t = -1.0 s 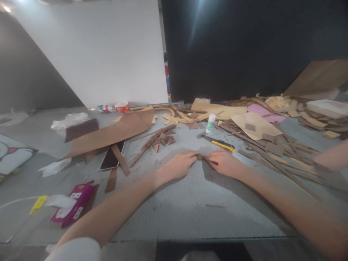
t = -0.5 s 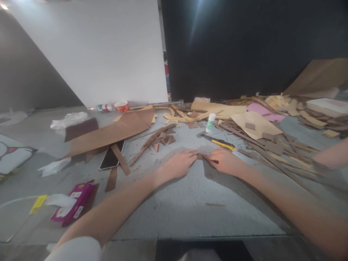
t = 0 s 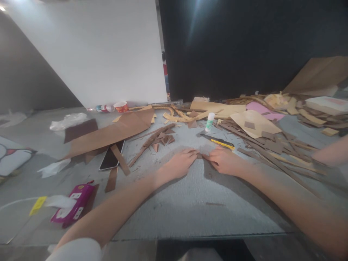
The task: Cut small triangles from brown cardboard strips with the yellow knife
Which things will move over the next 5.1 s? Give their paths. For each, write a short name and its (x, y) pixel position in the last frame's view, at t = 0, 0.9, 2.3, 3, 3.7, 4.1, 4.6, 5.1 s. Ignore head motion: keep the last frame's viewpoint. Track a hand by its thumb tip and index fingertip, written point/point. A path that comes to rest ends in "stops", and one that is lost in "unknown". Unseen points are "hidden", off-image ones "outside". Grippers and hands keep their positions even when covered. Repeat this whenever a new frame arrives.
yellow utility knife: (220, 142) (220, 142) (214, 142) (209, 146) (202, 152) stops
short brown cardboard strip: (200, 155) (200, 155) (193, 152) (191, 148) stops
left hand: (186, 163)/(198, 158) (187, 164)/(199, 156) (186, 159)/(195, 155) (185, 160)/(192, 151) (185, 159)/(194, 149) (186, 158)/(193, 151) stops
right hand: (211, 160)/(210, 164) (210, 163)/(200, 158) (220, 144)/(218, 141) (211, 150)/(209, 141) (208, 158)/(199, 147) (207, 159)/(198, 148) (205, 157)/(197, 147) (206, 154)/(196, 145)

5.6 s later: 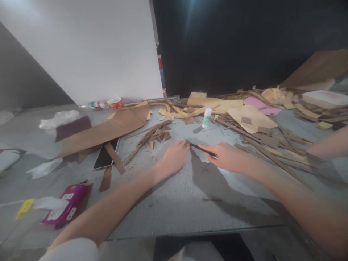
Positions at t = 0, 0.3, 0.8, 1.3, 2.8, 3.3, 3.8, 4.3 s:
yellow utility knife: (204, 150) (211, 147) (205, 135) (208, 136) stops
short brown cardboard strip: (188, 144) (185, 145) (192, 152) (193, 153) (195, 157) (190, 151) (194, 153) (193, 151)
left hand: (183, 154)/(190, 150) (181, 155)/(188, 148) (184, 159)/(197, 156) (190, 155)/(193, 151) (195, 158)/(191, 167) (189, 147)/(186, 157) (191, 150)/(189, 159) (190, 147)/(192, 154)
right hand: (209, 155)/(198, 148) (212, 149)/(202, 142) (203, 146)/(201, 141) (196, 157)/(196, 151) (198, 151)/(199, 154) (216, 137)/(211, 130) (197, 152)/(203, 160) (198, 152)/(198, 152)

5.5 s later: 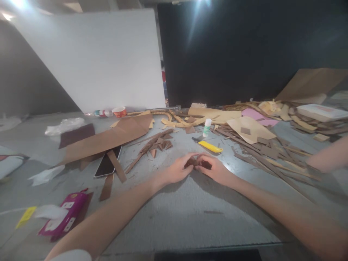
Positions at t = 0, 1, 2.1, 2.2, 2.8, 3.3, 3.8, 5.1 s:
short brown cardboard strip: (195, 162) (186, 149) (187, 150) (187, 150) (189, 147) (187, 152) (187, 150) (187, 153)
left hand: (194, 166)/(201, 155) (185, 150)/(183, 156) (185, 150)/(182, 157) (184, 149)/(182, 156) (179, 148)/(178, 151) (185, 153)/(188, 153) (186, 149)/(185, 155) (192, 155)/(190, 156)
right hand: (195, 166)/(197, 168) (190, 151)/(191, 154) (190, 149)/(194, 154) (191, 147)/(196, 152) (192, 145)/(194, 145) (191, 147)/(192, 153) (190, 149)/(194, 156) (189, 152)/(190, 149)

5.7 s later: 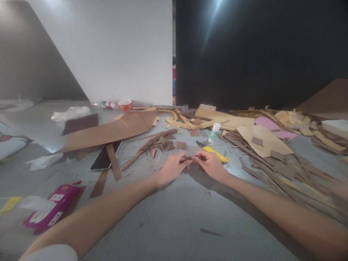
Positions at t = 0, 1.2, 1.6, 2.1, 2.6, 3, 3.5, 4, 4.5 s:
right hand: (191, 158)/(192, 162) (191, 157)/(195, 165) (192, 156)/(197, 166) (192, 156)/(195, 163) (192, 159)/(191, 154) (192, 158)/(192, 154) (192, 157)/(194, 163) stops

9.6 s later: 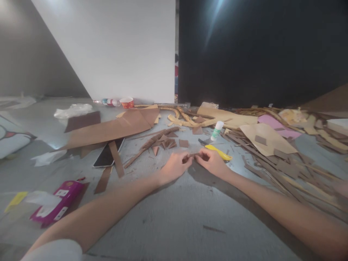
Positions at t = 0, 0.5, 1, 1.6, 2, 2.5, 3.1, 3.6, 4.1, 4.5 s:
yellow utility knife: (217, 152) (217, 152) (212, 153) (213, 171) (214, 172) (218, 176) (219, 152) (220, 154) stops
short brown cardboard strip: (192, 156) (196, 160) (196, 161) (196, 160) (196, 161) (195, 161) (197, 164) stops
left hand: (192, 159)/(187, 166) (193, 174)/(198, 166) (185, 171)/(200, 164) (186, 171)/(202, 163) (187, 172)/(201, 164) (187, 173)/(201, 166) (189, 169)/(200, 170) (191, 174)/(200, 176) (197, 166)/(198, 167) (195, 167)/(198, 165)
right hand: (195, 157)/(202, 163) (201, 157)/(203, 157) (221, 162)/(213, 151) (214, 175)/(208, 163) (216, 175)/(208, 164) (220, 179)/(211, 169) (224, 160)/(217, 149) (204, 167)/(205, 165) (204, 167)/(204, 169) (205, 167)/(204, 169)

